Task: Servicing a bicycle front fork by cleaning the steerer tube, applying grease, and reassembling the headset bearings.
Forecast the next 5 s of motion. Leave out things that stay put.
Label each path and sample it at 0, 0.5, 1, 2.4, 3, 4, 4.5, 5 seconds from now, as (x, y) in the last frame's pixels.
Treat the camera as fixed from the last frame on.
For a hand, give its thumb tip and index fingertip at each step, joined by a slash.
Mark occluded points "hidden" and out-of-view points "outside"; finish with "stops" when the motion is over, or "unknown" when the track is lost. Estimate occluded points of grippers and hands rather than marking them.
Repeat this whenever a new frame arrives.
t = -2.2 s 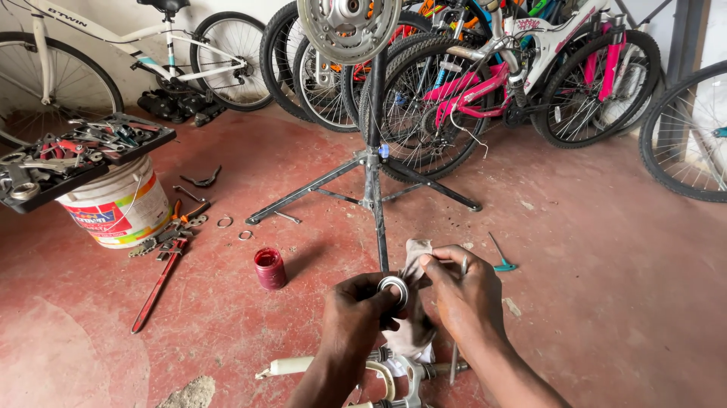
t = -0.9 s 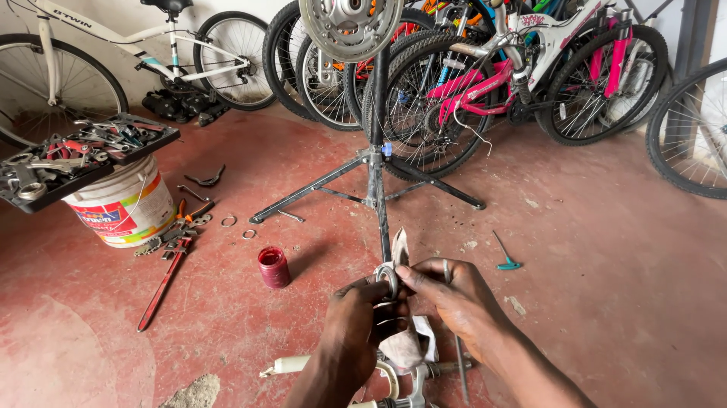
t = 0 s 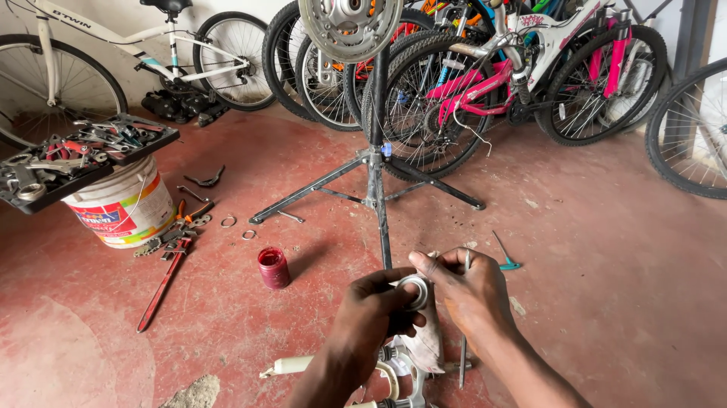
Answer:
silver headset bearing cup: (412, 292) (396, 280) (388, 272) (382, 288) (374, 278) (377, 270) (375, 292) (374, 276)
dirty grey rag: (425, 326) (403, 310) (401, 323) (394, 329) (391, 326) (387, 315) (391, 335) (380, 327)
long thin metal rod: (465, 334) (455, 325) (452, 325) (453, 341) (395, 274) (395, 270) (491, 348) (392, 277)
left hand: (410, 289)/(418, 280) (391, 276)/(400, 278) (383, 274)/(390, 256) (382, 276)/(387, 277) (380, 275)/(377, 274) (386, 281)/(381, 265) (375, 301)/(385, 279) (378, 290)/(383, 273)
right hand: (417, 263)/(430, 275) (414, 272)/(404, 256) (415, 270)/(407, 274) (433, 292)/(428, 290) (407, 292)/(405, 287) (408, 287)/(404, 283) (411, 304)/(393, 286) (404, 292)/(397, 283)

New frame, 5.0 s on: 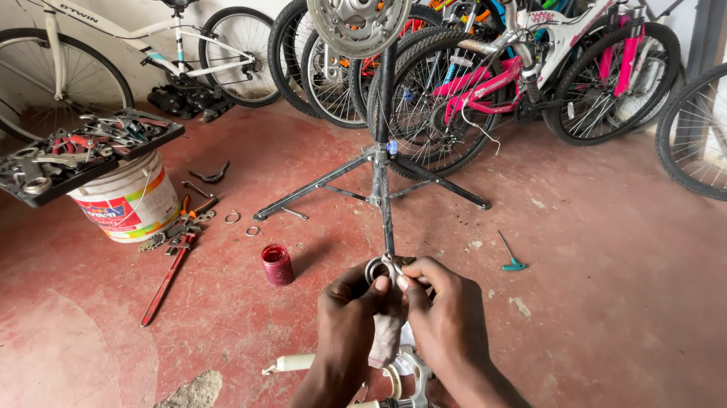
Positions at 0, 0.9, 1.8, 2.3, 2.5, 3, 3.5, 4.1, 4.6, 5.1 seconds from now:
silver headset bearing cup: (381, 272) (385, 278) (380, 259) (387, 297) (383, 285) (396, 287) (394, 282) (379, 304) hidden hidden
dirty grey rag: (387, 323) (395, 328) (394, 321) (395, 329) (396, 327) (387, 366) (387, 366) (387, 366) (387, 366) (402, 352)
long thin metal rod: (399, 273) (398, 278) (398, 263) (504, 341) (499, 349) (407, 267) (438, 342) (440, 370) outside outside
left hand: (384, 286)/(390, 269) (390, 286)/(397, 271) (386, 279)/(387, 256) (390, 308)/(399, 292) (389, 296)/(399, 272) (391, 291)/(397, 268) (374, 277)/(401, 280) (371, 309)/(382, 305) (363, 373)/(369, 374) (386, 356)/(386, 357)
right hand: (411, 288)/(404, 280) (413, 289)/(408, 282) (409, 277)/(406, 278) (412, 298)/(408, 299) (401, 292)/(405, 289) (403, 276)/(396, 290) (417, 266)/(403, 283) (410, 293)/(405, 310) (414, 387)/(411, 399) (404, 370)/(399, 377)

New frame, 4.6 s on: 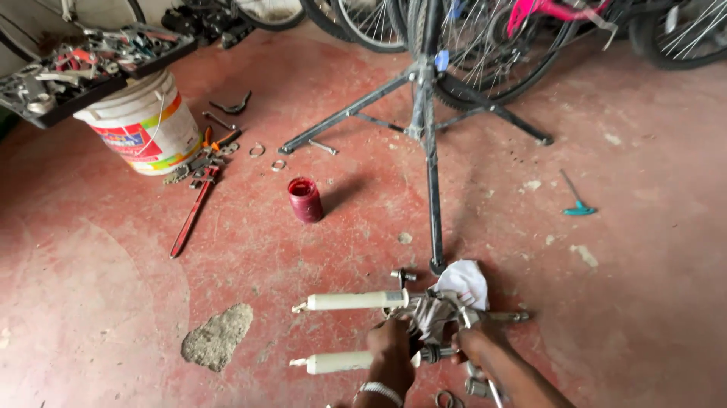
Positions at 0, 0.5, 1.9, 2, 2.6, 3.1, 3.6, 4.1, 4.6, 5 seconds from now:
silver headset bearing cup: hidden hidden hidden (431, 230) (419, 230) (432, 225) (443, 238) (437, 226) (448, 222) (436, 219)
dirty grey rag: (433, 314) (456, 299) hidden (548, 282) (510, 249) (539, 242) (575, 235) (561, 260) (574, 188) (555, 265)
long thin metal rod: (482, 363) (443, 383) (505, 259) (487, 244) (454, 235) hidden hidden hidden hidden hidden
left hand: (400, 317)/(406, 319) (425, 301)/(425, 302) (435, 238)/(453, 229) (436, 231)/(449, 227) (416, 232)/(429, 228) (440, 233)/(443, 218) (457, 254)/(458, 226) (438, 243)/(456, 235) (463, 242)/(463, 217) (430, 237)/(451, 234)
right hand: (456, 335)/(453, 347) (445, 317)/(438, 324) (470, 250)/(449, 231) (468, 249)/(459, 218) (474, 253)/(467, 248) (475, 246)/(479, 256) (475, 242)/(481, 252) (465, 237)/(470, 240) (464, 226)/(458, 241) (458, 233)/(458, 243)

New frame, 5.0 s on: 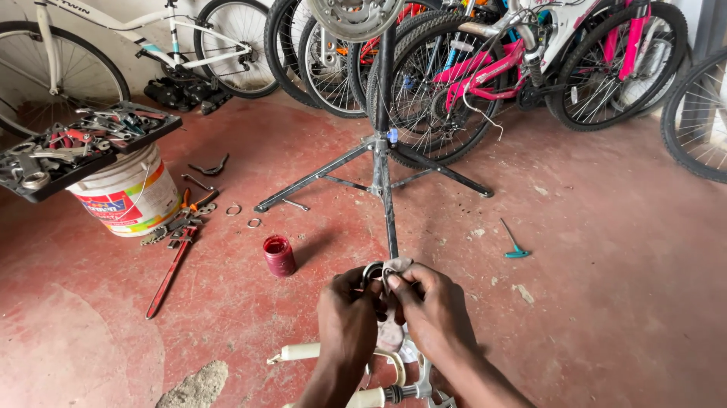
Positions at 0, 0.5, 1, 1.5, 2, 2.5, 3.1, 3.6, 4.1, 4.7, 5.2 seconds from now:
silver headset bearing cup: (377, 275) (386, 279) (376, 276) (379, 294) (387, 277) (382, 291) (380, 278) (384, 282) (388, 286) (378, 288) (374, 293)
dirty grey rag: (392, 312) (395, 309) (392, 315) (396, 321) (393, 314) (392, 314) (383, 326) (386, 338) (399, 302) (388, 281) (381, 313)
long thin metal rod: hidden hidden (472, 404) (463, 397) (454, 391) hidden hidden (495, 358) (459, 357) (422, 357) (427, 357)
left hand: (373, 290)/(389, 286) (388, 289)/(403, 282) (376, 285)/(390, 278) (381, 312)/(393, 312) (387, 291)/(396, 278) (392, 302)/(400, 292) (374, 286)/(392, 278) (371, 303)/(389, 326) (372, 279)/(397, 288) (374, 293)/(383, 279) (372, 295)/(381, 284)
right hand: (395, 285)/(396, 292) (404, 280)/(404, 289) (396, 283)/(396, 293) (399, 296)/(398, 303) (403, 282)/(397, 293) (398, 292)/(400, 302) (395, 285)/(391, 289) (389, 305)/(376, 300) (396, 286)/(405, 292) (401, 288)/(391, 282) (396, 290)/(397, 289)

